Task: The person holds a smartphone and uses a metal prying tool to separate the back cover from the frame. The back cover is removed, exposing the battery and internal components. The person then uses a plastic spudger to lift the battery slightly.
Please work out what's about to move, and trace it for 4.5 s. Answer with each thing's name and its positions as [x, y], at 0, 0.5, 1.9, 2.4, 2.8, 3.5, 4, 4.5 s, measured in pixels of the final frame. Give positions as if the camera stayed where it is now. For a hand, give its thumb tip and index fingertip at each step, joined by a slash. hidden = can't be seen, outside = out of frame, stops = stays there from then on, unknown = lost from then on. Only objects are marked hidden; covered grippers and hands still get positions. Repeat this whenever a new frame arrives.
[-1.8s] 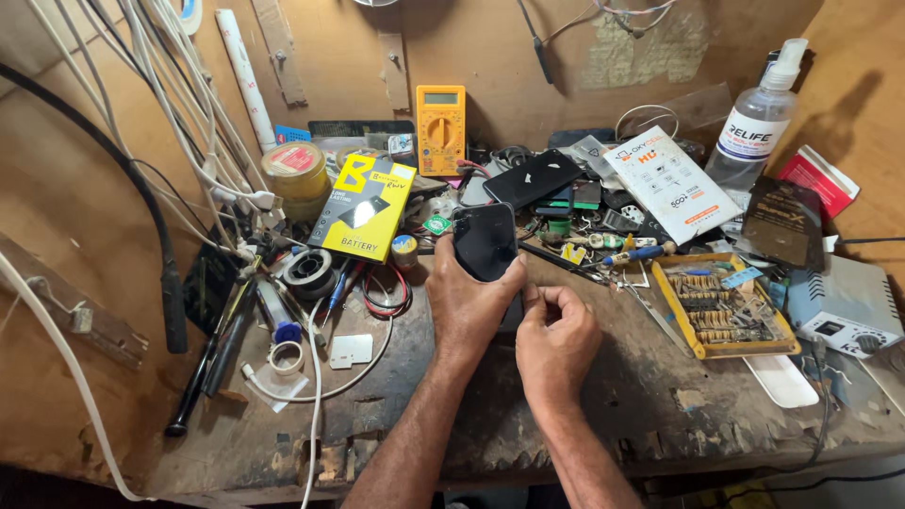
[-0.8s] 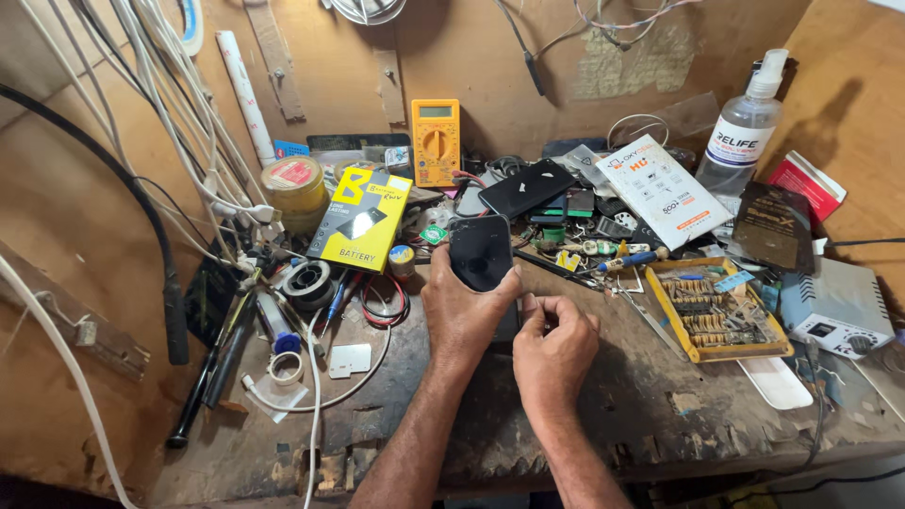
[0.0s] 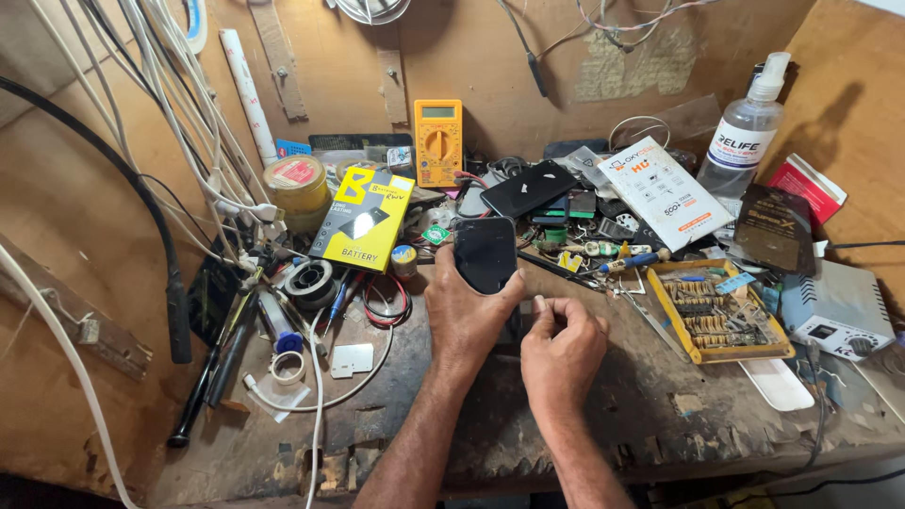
black smartphone with cracked screen: [488, 271] [482, 269] [485, 273] [470, 270] [467, 269] [472, 275] stops
small silver SIM tray: [536, 304] [562, 303] hidden [539, 318] [535, 323] [568, 326] hidden hidden
left hand: [519, 271]/[466, 246] [512, 267]/[456, 246] [517, 271]/[470, 245] [500, 267]/[453, 250] [495, 257]/[464, 249] [493, 262]/[475, 253] [479, 255]/[476, 258] [487, 254]/[476, 255]
right hand: [539, 300]/[543, 314] [576, 297]/[586, 308] [521, 331]/[532, 333] [546, 322]/[552, 324] [544, 324]/[549, 326] [579, 333]/[586, 332] [561, 326]/[568, 324] [519, 324]/[518, 314]

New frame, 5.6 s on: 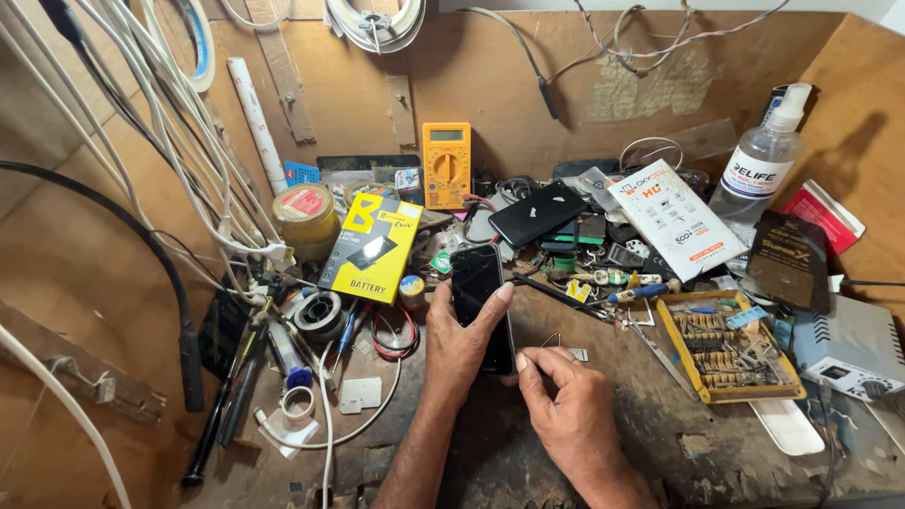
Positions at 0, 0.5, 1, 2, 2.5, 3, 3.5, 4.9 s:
left hand: [506, 292]/[486, 283] [500, 285]/[483, 281] [486, 284]/[481, 284] [493, 283]/[479, 291] [496, 284]/[480, 292] [498, 285]/[480, 293] [484, 280]/[478, 291] [517, 294]/[493, 293]
right hand: [522, 360]/[520, 356] [521, 350]/[521, 346] [517, 339]/[516, 335] [518, 336]/[517, 334] [519, 337]/[516, 329] [519, 334]/[519, 328] [518, 323]/[517, 317] [530, 271]/[517, 256]

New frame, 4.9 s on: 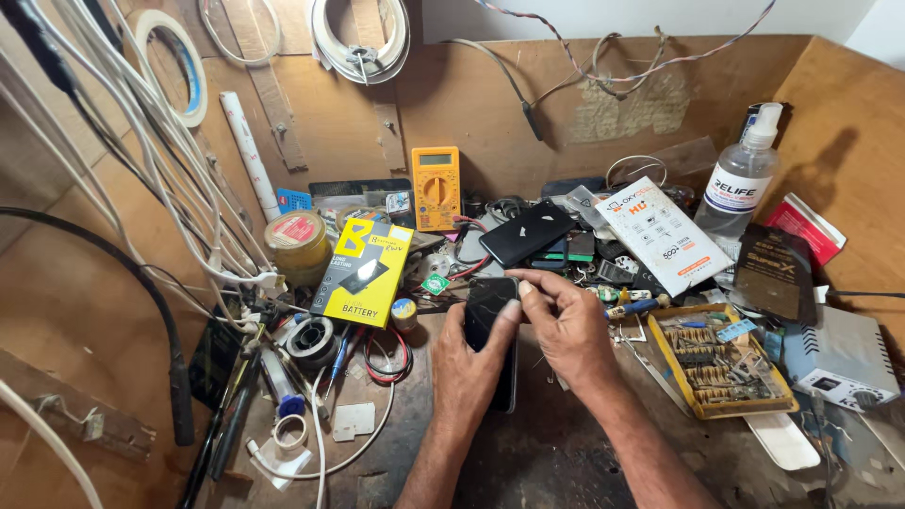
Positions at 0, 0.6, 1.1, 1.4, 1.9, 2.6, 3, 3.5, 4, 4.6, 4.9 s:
black smartphone with cracked screen: [492, 332] [505, 310] [502, 319] [503, 320] [488, 318] [483, 303] [507, 316] [504, 319] [509, 313] [533, 327] [534, 307]
left hand: [511, 313]/[488, 312] [520, 336]/[487, 262] [521, 354]/[492, 280] [521, 353]/[488, 282] [513, 345]/[478, 271] [511, 323]/[474, 247] [529, 340]/[506, 263] [527, 343]/[504, 264] [530, 344]/[507, 265] [538, 368]/[516, 259] [501, 300]/[505, 318]
right hand: [524, 289]/[511, 275] [552, 306]/[540, 284] [549, 320]/[539, 298] [548, 318]/[542, 298] [587, 311]/[569, 293] [599, 356]/[591, 343] [565, 321]/[551, 298] [550, 332]/[543, 306] [560, 329]/[553, 307] [567, 325]/[552, 326] [576, 332]/[562, 329]

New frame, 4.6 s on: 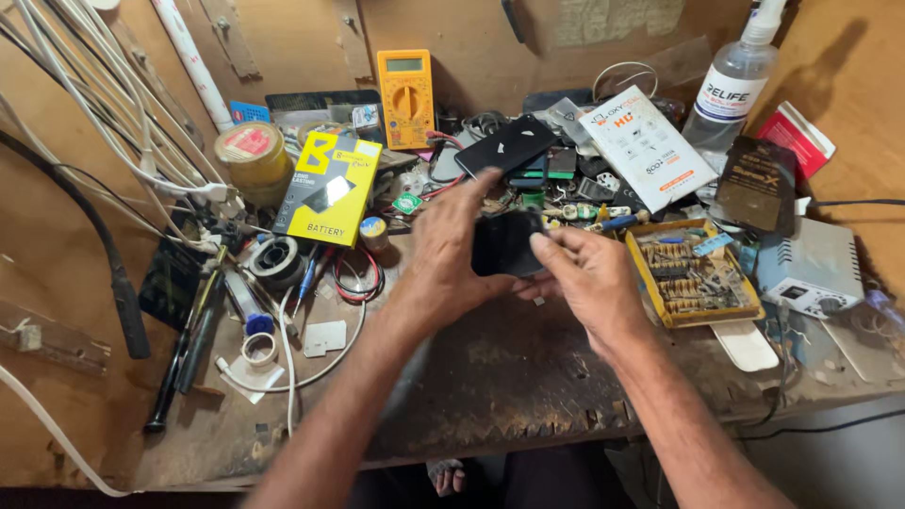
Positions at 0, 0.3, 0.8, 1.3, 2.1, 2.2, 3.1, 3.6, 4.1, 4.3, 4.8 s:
black smartphone with cracked screen: [506, 245] [508, 226] [466, 236] [474, 238] [476, 242] [476, 242] [478, 239] [476, 238] stops
left hand: [510, 283]/[489, 176] [476, 219]/[482, 240] [466, 210]/[457, 204] [483, 213]/[468, 200] [461, 206]/[463, 197] [462, 207]/[462, 198] [463, 203]/[469, 195] [460, 205]/[466, 197] [461, 204]/[459, 196] stops
right hand: [539, 242]/[525, 245] [547, 247]/[534, 246] [514, 275]/[506, 260] [513, 279]/[511, 262] [514, 287]/[512, 269] [514, 286]/[514, 267] [513, 285]/[515, 268] [508, 275]/[509, 261] [506, 270]/[508, 260] [505, 263]/[512, 268] [497, 247]/[504, 256]

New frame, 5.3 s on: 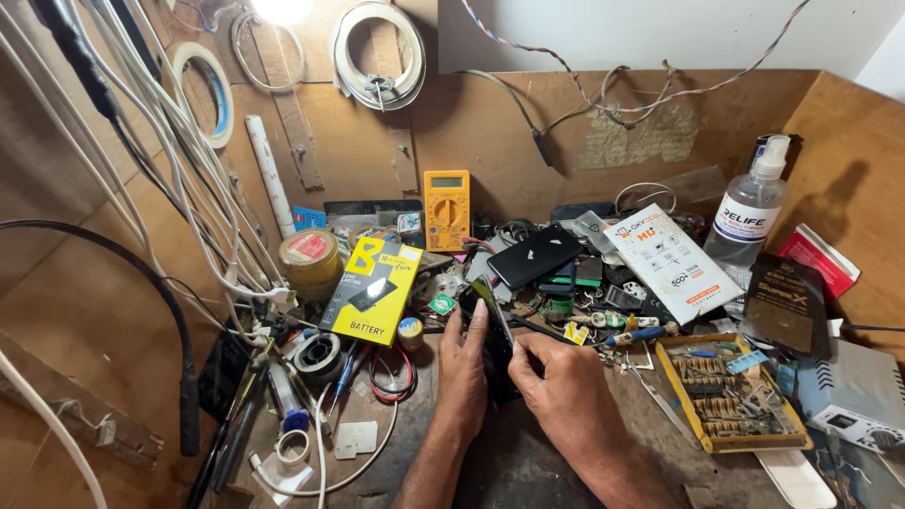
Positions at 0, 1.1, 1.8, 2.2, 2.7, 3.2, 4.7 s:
black smartphone with cracked screen: [492, 341] [494, 341] [507, 348] [511, 347] [512, 345] [526, 350] [531, 352]
left hand: [478, 308]/[490, 302] [483, 307]/[493, 300] [494, 312]/[497, 298] [524, 325]/[511, 301] [512, 327]/[520, 309] [556, 352]/[517, 299] [562, 357]/[518, 293]
right hand: [513, 348]/[518, 349] [509, 334]/[520, 341] [535, 310]/[529, 305] [535, 303]/[527, 293] [538, 310]/[524, 302] [564, 309]/[551, 296] [564, 317]/[560, 299]

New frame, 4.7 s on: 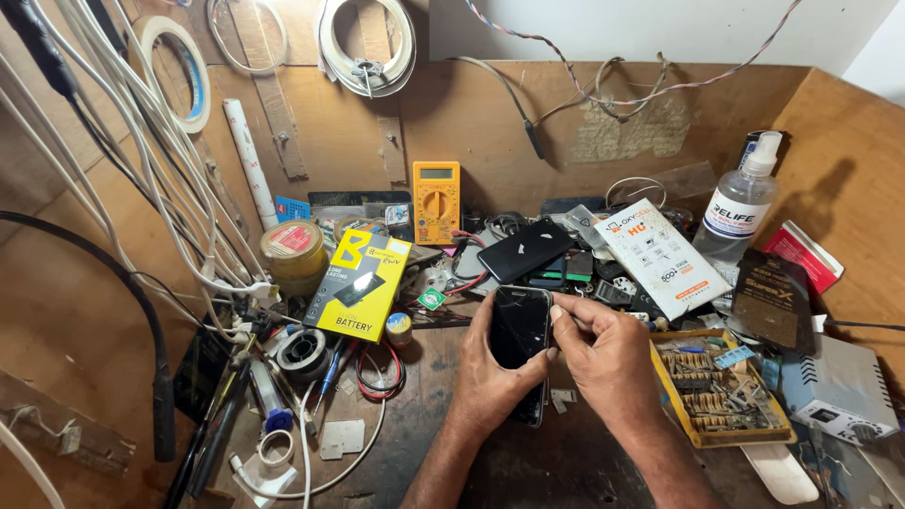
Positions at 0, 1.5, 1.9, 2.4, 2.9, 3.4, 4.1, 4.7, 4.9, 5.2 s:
black smartphone with cracked screen: [520, 348] [525, 346] [532, 354] [538, 357] [548, 367] [555, 362] [509, 353] [510, 362] [504, 363] [496, 369]
left hand: [552, 353]/[508, 289] [544, 375]/[504, 291] [548, 389]/[511, 299] [547, 397]/[521, 303] [555, 407]/[519, 294] [564, 406]/[523, 304] [456, 313]/[471, 311] [453, 306]/[474, 313] [447, 304]/[472, 310] [444, 302]/[459, 308]
right hand: [554, 313]/[550, 295] [569, 320]/[555, 314] [581, 337]/[561, 325] [584, 337]/[560, 326] [563, 323]/[546, 318] [584, 317]/[567, 318] [572, 354]/[566, 331] [577, 366]/[569, 350] [570, 381]/[563, 360] [563, 401]/[559, 380]

